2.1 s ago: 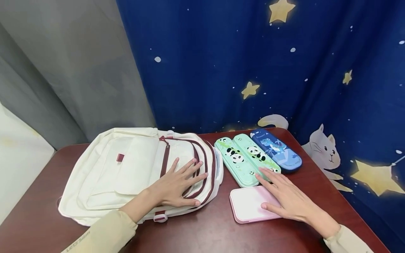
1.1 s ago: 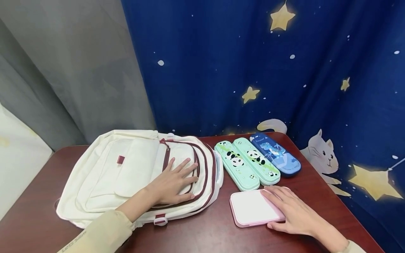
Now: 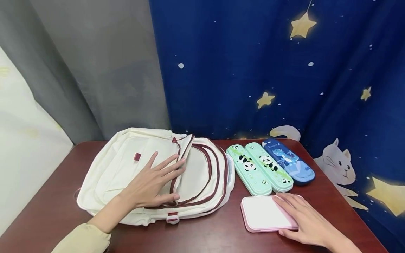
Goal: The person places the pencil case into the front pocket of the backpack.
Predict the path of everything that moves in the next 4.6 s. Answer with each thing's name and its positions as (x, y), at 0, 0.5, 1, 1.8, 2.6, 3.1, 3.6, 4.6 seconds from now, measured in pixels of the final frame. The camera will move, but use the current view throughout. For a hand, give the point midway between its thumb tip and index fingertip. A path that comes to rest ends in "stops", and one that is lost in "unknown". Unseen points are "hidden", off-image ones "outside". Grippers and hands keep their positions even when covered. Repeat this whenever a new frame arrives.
pink pencil case: (272, 213) (272, 213) (272, 213) (274, 213) (276, 214) (269, 186) (228, 173) (191, 181)
white backpack's front pocket flap: (181, 167) (171, 168) (158, 167) (156, 166) stops
left hand: (178, 182) (161, 183) (144, 187) (138, 182) (136, 179) unknown
right hand: (272, 215) (273, 216) (273, 216) (276, 214) (284, 217) (276, 193) (233, 179) (195, 185)

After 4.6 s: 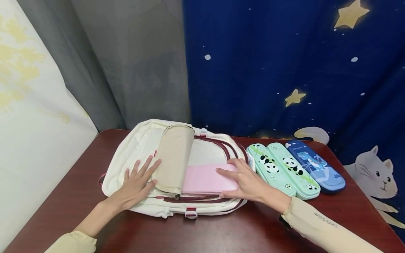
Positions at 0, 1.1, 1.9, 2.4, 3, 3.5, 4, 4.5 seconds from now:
pink pencil case: (210, 179) (206, 178) (195, 178) (193, 178) stops
right hand: (215, 183) (227, 178) (202, 179) (197, 179) (195, 179) (230, 172) (300, 167) (327, 163)

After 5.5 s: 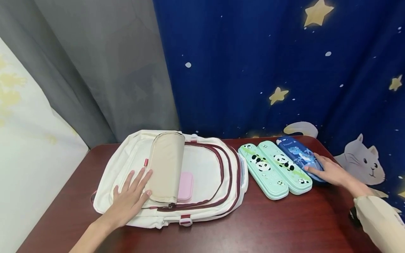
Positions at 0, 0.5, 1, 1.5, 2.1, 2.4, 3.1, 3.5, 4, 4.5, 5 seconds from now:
blue dinosaur pencil case: (303, 158) (301, 156) (299, 153) (298, 152) (297, 152) (298, 152) (309, 148) (301, 135) (244, 136) (215, 149) (207, 157)
right hand: (308, 161) (308, 160) (308, 160) (308, 159) (306, 159) (303, 159) (312, 153) (305, 141) (251, 142) (222, 153) (213, 161)

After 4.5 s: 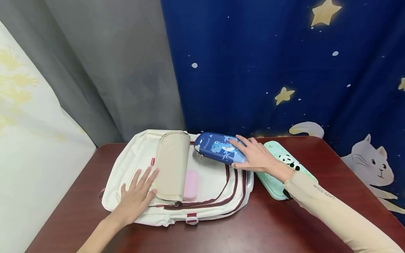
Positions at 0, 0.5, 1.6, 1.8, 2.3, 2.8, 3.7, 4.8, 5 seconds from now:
blue dinosaur pencil case: (222, 149) (214, 157) (201, 159) (201, 159) (204, 157) (205, 157) (202, 157) (194, 157) (194, 157)
right hand: (228, 153) (219, 160) (199, 162) (198, 162) (213, 159) (216, 158) (212, 157) (194, 158) (195, 158)

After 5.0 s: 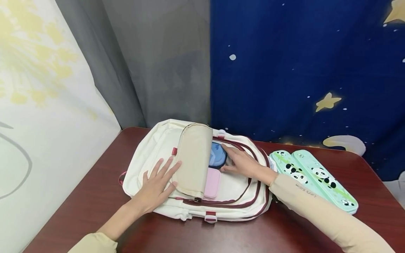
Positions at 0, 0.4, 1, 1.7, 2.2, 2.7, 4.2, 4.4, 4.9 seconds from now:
mint green panda pencil case: (325, 180) (325, 180) (325, 180) (325, 180) (325, 180) (325, 180) (333, 181) (335, 176) (300, 163)
right hand: (218, 157) (223, 158) (227, 162) (223, 161) (222, 163) (272, 158) (326, 187) (332, 182) (303, 172)

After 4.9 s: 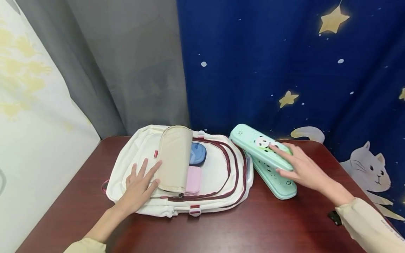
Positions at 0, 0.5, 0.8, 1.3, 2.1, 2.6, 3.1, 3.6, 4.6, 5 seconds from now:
mint green panda pencil case: (262, 148) (228, 167) (223, 169) (215, 169) (208, 168) (202, 166) (198, 166) (197, 167) (204, 169) (205, 171)
right hand: (271, 159) (238, 176) (234, 180) (231, 181) (223, 179) (218, 178) (213, 178) (210, 178) (217, 171) (229, 174)

